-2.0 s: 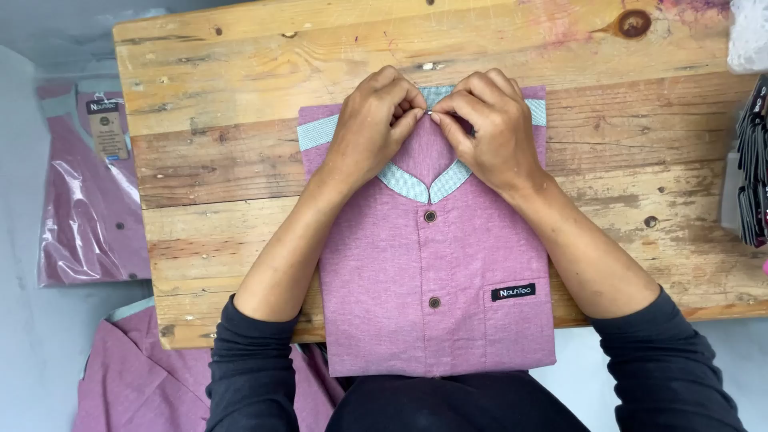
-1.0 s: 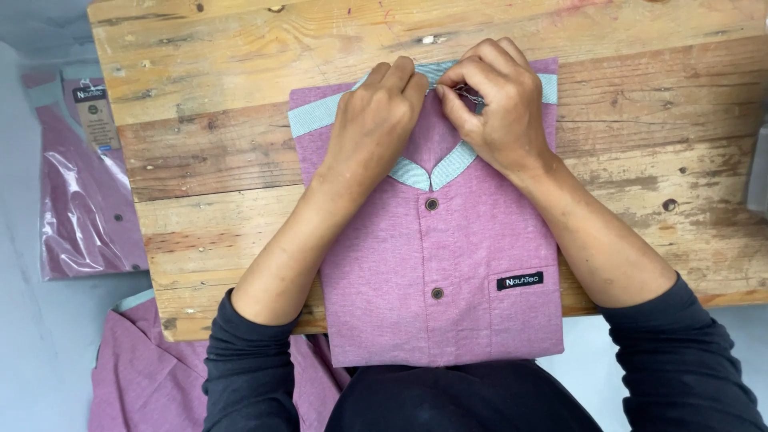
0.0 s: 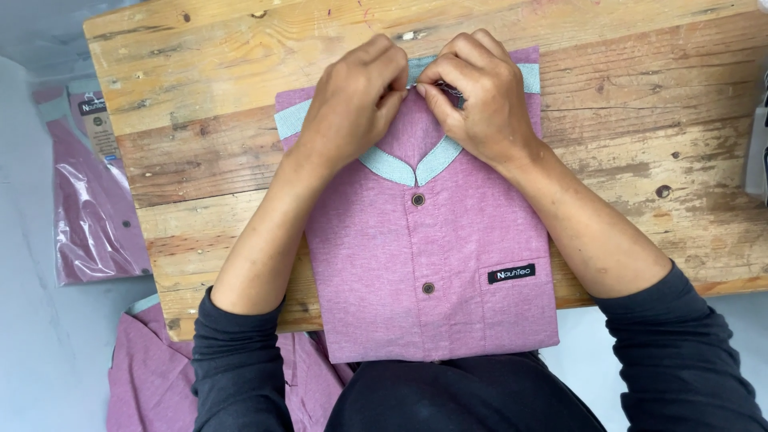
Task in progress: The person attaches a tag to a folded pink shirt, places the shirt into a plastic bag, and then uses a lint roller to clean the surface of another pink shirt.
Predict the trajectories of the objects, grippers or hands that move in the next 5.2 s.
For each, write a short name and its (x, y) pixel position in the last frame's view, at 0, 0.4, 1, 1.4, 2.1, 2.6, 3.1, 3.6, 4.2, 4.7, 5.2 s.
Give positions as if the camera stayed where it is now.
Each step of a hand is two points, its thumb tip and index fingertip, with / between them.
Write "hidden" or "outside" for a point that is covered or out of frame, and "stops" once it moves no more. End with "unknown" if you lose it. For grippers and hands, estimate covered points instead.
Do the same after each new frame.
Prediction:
white tag string: (427, 85) (428, 84) (418, 84) (413, 88) (408, 88) (407, 89) (414, 85) (433, 79) (441, 101) (434, 106) (425, 83)
left hand: (396, 89)/(392, 90) (398, 80)/(396, 86) (407, 82)/(403, 81) (397, 91)/(396, 87) (392, 92)/(396, 90) (393, 92)/(395, 90) (395, 91)/(394, 89) (427, 84)/(415, 67) (429, 89)/(420, 104) (414, 95)/(407, 119) (396, 83)/(396, 76)
right hand: (419, 79)/(427, 85) (421, 79)/(429, 84) (418, 78)/(428, 82) (416, 81)/(424, 87) (412, 81)/(418, 88) (403, 80)/(413, 86) (410, 85)/(414, 72) (432, 59)/(436, 62) (439, 109)/(434, 100) (436, 106)/(438, 105) (424, 84)/(428, 87)

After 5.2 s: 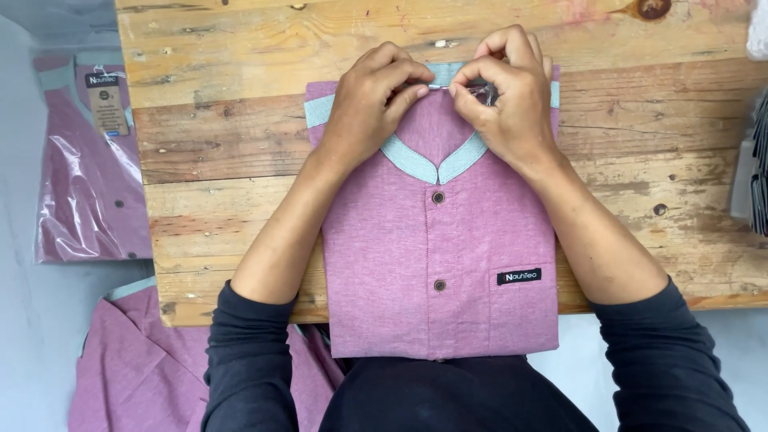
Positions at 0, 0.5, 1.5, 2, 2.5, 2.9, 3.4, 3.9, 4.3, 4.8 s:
white tag string: (456, 89) (456, 88) (452, 89) (453, 90) (445, 88) (446, 87) (442, 88) (456, 90) (447, 88) (438, 82)
left hand: (429, 87)/(430, 80) (426, 87)/(427, 82) (430, 86)/(427, 85) (429, 87)/(426, 86) (431, 85)/(427, 83) (421, 86)/(423, 79) (422, 98)/(424, 88) (419, 87)/(414, 86) (412, 96)/(413, 90) (414, 89)/(412, 87)
right hand: (454, 90)/(458, 93) (448, 88)/(457, 89) (447, 91)/(451, 89) (447, 91)/(452, 89) (437, 88)/(445, 84) (445, 88)/(452, 82) (436, 89)/(445, 86) (474, 68)/(465, 49) (453, 96)/(446, 77) (454, 74)/(459, 75)

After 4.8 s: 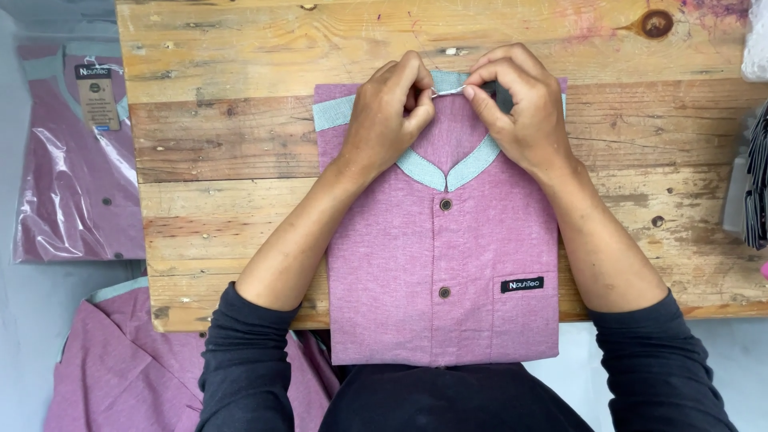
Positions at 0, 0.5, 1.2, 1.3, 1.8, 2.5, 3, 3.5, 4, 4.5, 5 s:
white tag string: (450, 91) (452, 91) (448, 90) (449, 89) (449, 95) (434, 95) (444, 95) (459, 100) stops
left hand: (424, 97)/(424, 95) (420, 98)/(435, 78) (428, 89)/(441, 72) (432, 87)/(442, 67) (410, 101)/(426, 88) (383, 77)/(397, 72) (415, 107)/(409, 110) (411, 126)/(418, 113) stops
right hand: (466, 84)/(471, 85) (473, 79)/(474, 80) (463, 78)/(466, 84) (464, 77)/(468, 84) (463, 84)/(467, 90) (465, 85)/(469, 90) (471, 83)/(475, 89) (739, 167)/(745, 163) (738, 194)/outside (745, 184)/outside outside

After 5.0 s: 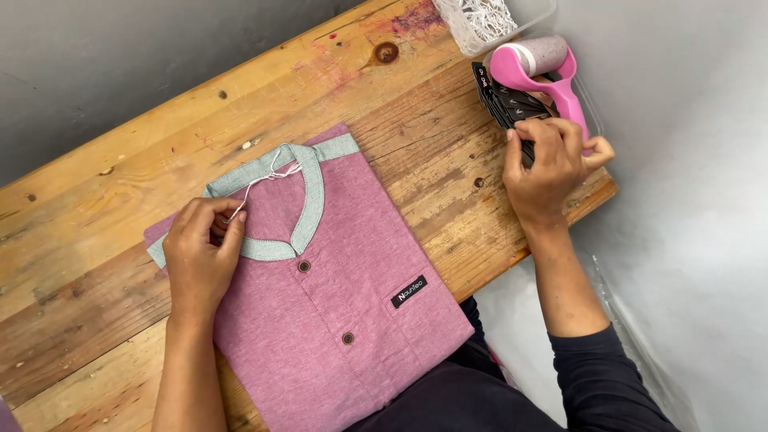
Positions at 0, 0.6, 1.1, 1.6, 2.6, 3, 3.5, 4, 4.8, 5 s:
white tag string: (266, 176) (265, 177) (253, 178) (230, 187) (238, 194) (246, 190) (238, 195) (239, 186) (250, 185) (261, 180)
brown and black cardboard hang tag: hidden (536, 144) (315, 264) (276, 301) stops
left hand: (241, 212)/(240, 205) (239, 213)/(240, 208) (224, 216)/(229, 195) (220, 197)/(210, 187) (224, 191)/(221, 204) (273, 246)/(263, 238) (233, 199)/(227, 198) (231, 189)/(228, 186) (230, 189)/(228, 191) (235, 186)/(230, 190)
right hand: (516, 124)/(522, 126) (538, 129)/(543, 143) (323, 205)/(326, 172) (245, 192)/(221, 172) (244, 189)/(248, 188) (250, 186)/(255, 190) (241, 187)/(247, 188) (237, 200)/(230, 191) (277, 170)/(277, 166) (301, 161)/(300, 156)

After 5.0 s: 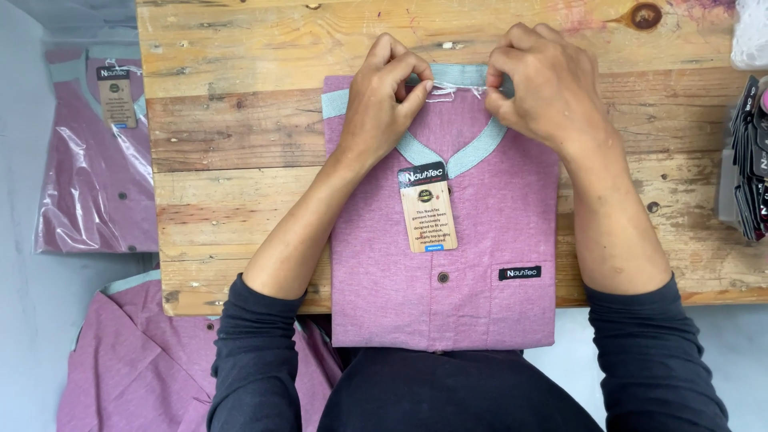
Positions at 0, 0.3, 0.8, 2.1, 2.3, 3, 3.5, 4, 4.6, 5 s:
white tag string: (451, 89) (440, 92) (433, 91) (432, 94) (434, 92) (438, 86) (439, 86) (442, 94) (442, 79) (430, 72)
brown and black cardboard hang tag: (428, 208) (428, 208) (428, 208) (428, 208) (419, 214) (414, 109) (420, 111) (416, 113) (438, 115) (443, 115)
left hand: (429, 81)/(426, 83) (431, 78)/(429, 80) (434, 74)/(431, 77) (455, 198)/(470, 165) (447, 200)/(419, 194) (409, 91)/(422, 65) (419, 95)/(432, 69) (418, 75)/(438, 67) (434, 81)/(439, 73) (415, 75)/(435, 69)
right hand: (493, 91)/(497, 85) (444, 86)/(441, 57) (431, 82)/(435, 82) (438, 82)/(441, 84) (437, 82)/(441, 83) (439, 76)/(442, 84) (441, 77)/(446, 85) (439, 77)/(442, 84) (446, 80)/(452, 86) (461, 67)/(449, 53)

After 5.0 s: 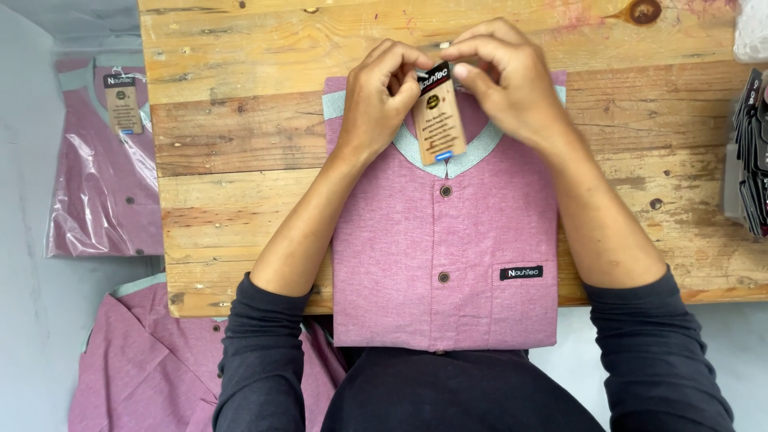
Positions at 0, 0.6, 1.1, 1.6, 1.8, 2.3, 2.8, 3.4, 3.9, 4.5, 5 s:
white tag string: (425, 73) (410, 80) (409, 77) (403, 69) (416, 70) (399, 50) (406, 54) (421, 80) (431, 70) (459, 71) (473, 59)
brown and black cardboard hang tag: (438, 115) (432, 116) (430, 115) (422, 111) (418, 104) (422, 98) (413, 95) (397, 84) (385, 107) (402, 105) (399, 99)
left hand: (410, 76)/(429, 70) (388, 78)/(419, 47) (389, 76)/(392, 71) (395, 66)/(391, 69) (349, 27)/(359, 21) (369, 28)/(377, 35) (390, 53)/(401, 60) (415, 99)/(417, 66) (427, 47)/(427, 48) (459, 52)/(444, 64) (478, 50)/(473, 70)
right hand: (456, 67)/(444, 54) (449, 92)/(459, 91) (450, 90)/(461, 89) (451, 89)/(461, 90) (454, 90)/(460, 90) (456, 90)/(460, 91) (454, 92)/(460, 90) (453, 93)/(459, 90) (462, 83)/(467, 81) (477, 74)/(489, 70) (486, 63)/(494, 58)

